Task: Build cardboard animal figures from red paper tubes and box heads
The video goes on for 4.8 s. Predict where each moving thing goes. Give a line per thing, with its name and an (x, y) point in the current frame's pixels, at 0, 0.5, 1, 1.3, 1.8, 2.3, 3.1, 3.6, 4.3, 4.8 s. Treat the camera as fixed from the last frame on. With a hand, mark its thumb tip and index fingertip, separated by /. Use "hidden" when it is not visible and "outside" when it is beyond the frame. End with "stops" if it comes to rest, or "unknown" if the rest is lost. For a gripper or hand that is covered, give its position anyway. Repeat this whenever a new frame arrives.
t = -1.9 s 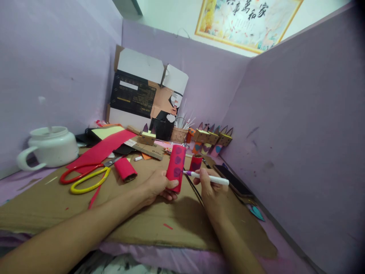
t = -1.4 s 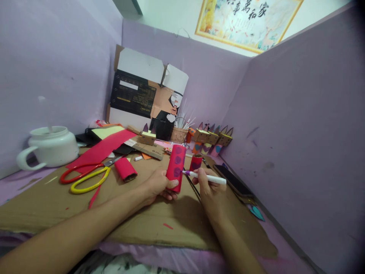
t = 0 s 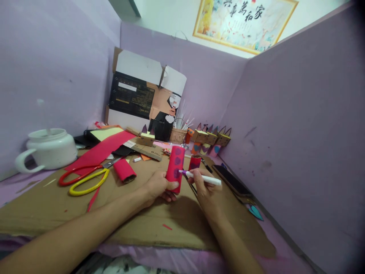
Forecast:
long red paper tube with purple hearts: (175, 169) (175, 169) (176, 169) (175, 169) (178, 168) (188, 181) (183, 171) (176, 168) (177, 164) (174, 164)
white marker with purple tip: (202, 177) (203, 178) (202, 179) (199, 179) (213, 169) (210, 170) (215, 171) (211, 169) (212, 170) (214, 168)
left hand: (183, 184)/(178, 182) (183, 185)/(177, 183) (183, 185)/(178, 183) (182, 184)/(178, 182) (185, 185)/(178, 184) (188, 198)/(185, 195) (179, 179)/(175, 175) (172, 170)/(165, 167) (169, 166)/(164, 157) (160, 163)/(161, 158)
right hand: (194, 171)/(190, 175) (196, 171)/(191, 177) (195, 171)/(189, 177) (193, 173)/(188, 177) (207, 161)/(203, 158) (205, 169)/(200, 160) (198, 167)/(206, 164) (200, 165)/(204, 163) (200, 166)/(206, 164) (194, 173)/(207, 164)

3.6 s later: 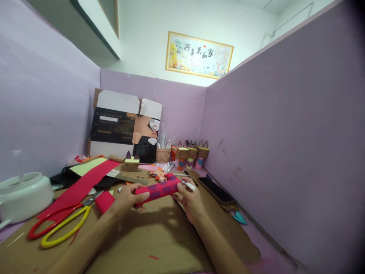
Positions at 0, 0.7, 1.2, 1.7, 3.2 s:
long red paper tube with purple hearts: (158, 190) (159, 187) (156, 187) (156, 190) (146, 147)
white marker with purple tip: (189, 185) (190, 186) (189, 184) (188, 189) (171, 158)
left hand: (153, 193)/(149, 192) (150, 191)/(146, 182) (144, 189)/(145, 183) (143, 191)/(145, 182) (137, 152)/(137, 150)
right hand: (178, 184)/(184, 180) (178, 184)/(186, 181) (172, 192)/(184, 182) (170, 198)/(179, 186) (164, 157)/(169, 155)

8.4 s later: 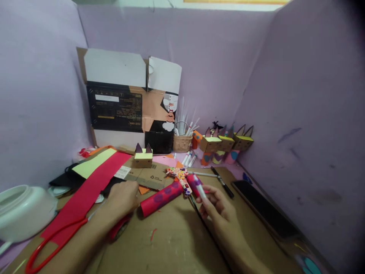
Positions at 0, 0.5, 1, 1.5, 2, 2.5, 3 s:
white marker with purple tip: (201, 192) (187, 210) (193, 203) (190, 208) (185, 216) (184, 219) (185, 226)
small white marker cap: hidden (157, 198) (168, 204) (161, 198) (164, 200) (169, 209) (170, 216)
left hand: (134, 196)/(134, 199) (161, 201)/(162, 203) (170, 204)/(172, 206) (166, 194)/(166, 197) (168, 198)/(163, 200) (174, 211)/(174, 215) (177, 219)/(176, 224)
right hand: (201, 196)/(199, 190) (194, 220)/(184, 209) (196, 209)/(189, 198) (193, 214)/(185, 205) (190, 225)/(181, 215) (188, 217)/(186, 221) (189, 222)/(189, 230)

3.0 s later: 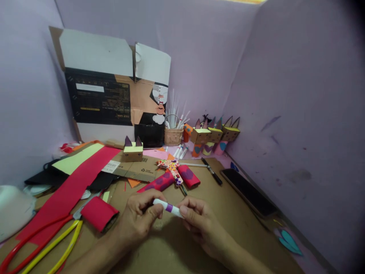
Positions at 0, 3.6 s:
black smartphone: (248, 192) (261, 192)
left hand: (167, 205)/(167, 210) (123, 151)/(119, 147)
right hand: (179, 207)/(180, 215) (268, 180)/(242, 175)

